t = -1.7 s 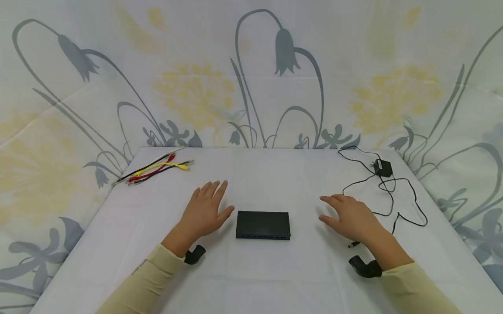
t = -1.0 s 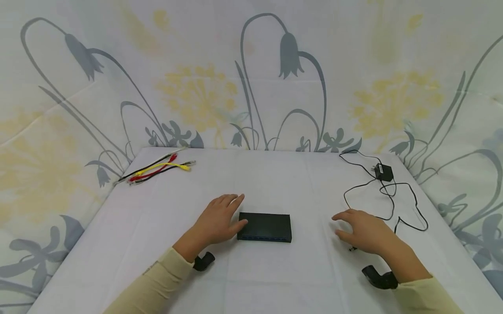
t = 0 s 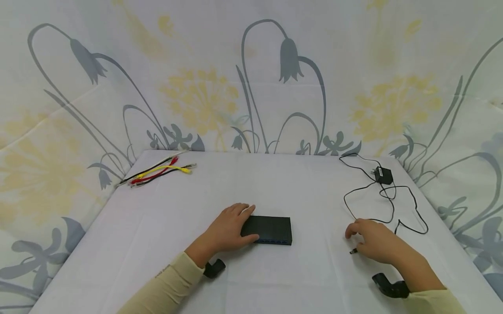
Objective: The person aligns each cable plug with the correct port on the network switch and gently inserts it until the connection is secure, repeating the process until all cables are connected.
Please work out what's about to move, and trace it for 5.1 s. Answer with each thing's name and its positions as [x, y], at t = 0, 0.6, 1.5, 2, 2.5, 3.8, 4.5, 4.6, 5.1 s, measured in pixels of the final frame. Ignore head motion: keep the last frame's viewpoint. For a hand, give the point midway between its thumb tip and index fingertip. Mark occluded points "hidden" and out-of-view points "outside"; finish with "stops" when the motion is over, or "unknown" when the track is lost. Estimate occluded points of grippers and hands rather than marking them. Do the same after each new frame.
black power adapter with cord: [387, 199] [387, 199] [385, 199] [382, 199] [376, 199] stops
right hand: [354, 240] [357, 245] [339, 236] [327, 229] [314, 226] [301, 228] stops

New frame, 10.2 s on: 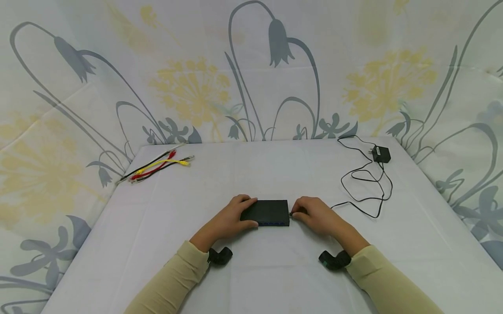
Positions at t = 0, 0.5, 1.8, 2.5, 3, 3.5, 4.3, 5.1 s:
black network switch: [265, 213] [265, 213] [263, 211] [261, 204] [264, 197] [271, 192] [279, 184] [281, 182]
left hand: [260, 210] [260, 210] [258, 206] [253, 197] [255, 186] [264, 179] [271, 169] [273, 167]
right hand: [294, 214] [292, 214] [290, 216] [283, 221] [279, 220] [273, 210] [273, 193] [273, 190]

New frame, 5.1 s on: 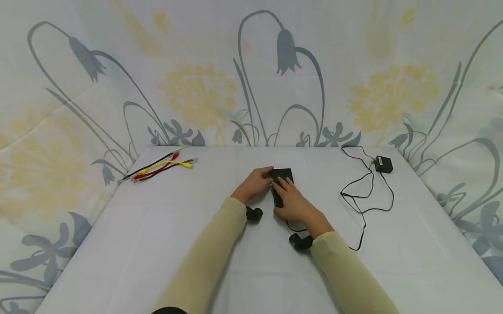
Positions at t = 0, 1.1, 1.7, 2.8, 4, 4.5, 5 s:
left hand: [275, 172] [252, 169] [229, 165] [201, 162] [190, 165] [191, 167] [189, 163]

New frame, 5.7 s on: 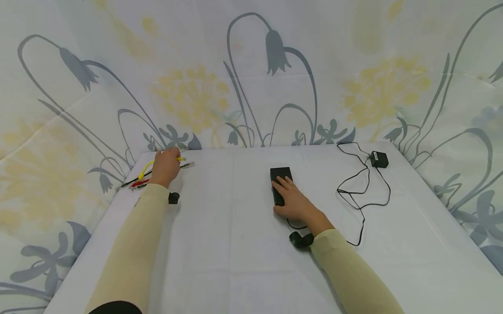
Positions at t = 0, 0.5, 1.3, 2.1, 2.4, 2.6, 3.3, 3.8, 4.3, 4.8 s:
yellow ethernet cable: [158, 161] [161, 160] [177, 167] [197, 181] [203, 184] [205, 185] [216, 189] [222, 191] [227, 193] [230, 195]
left hand: [182, 160] [182, 156] [200, 160] [219, 175] [226, 179] [228, 180] [239, 185] [246, 189] [250, 190] [254, 193]

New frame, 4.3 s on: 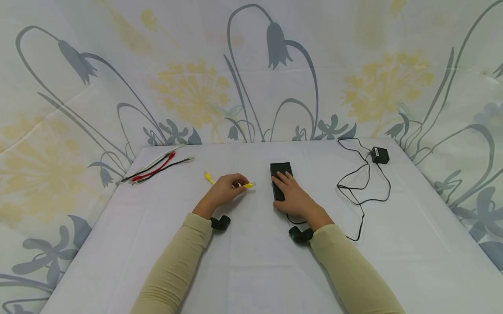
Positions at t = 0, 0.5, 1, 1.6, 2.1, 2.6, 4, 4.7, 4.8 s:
yellow ethernet cable: [227, 188] [230, 191] [235, 193] [239, 195] [241, 196] [242, 196] stops
left hand: [250, 186] [254, 189] [258, 191] [263, 195] [264, 196] [265, 197] stops

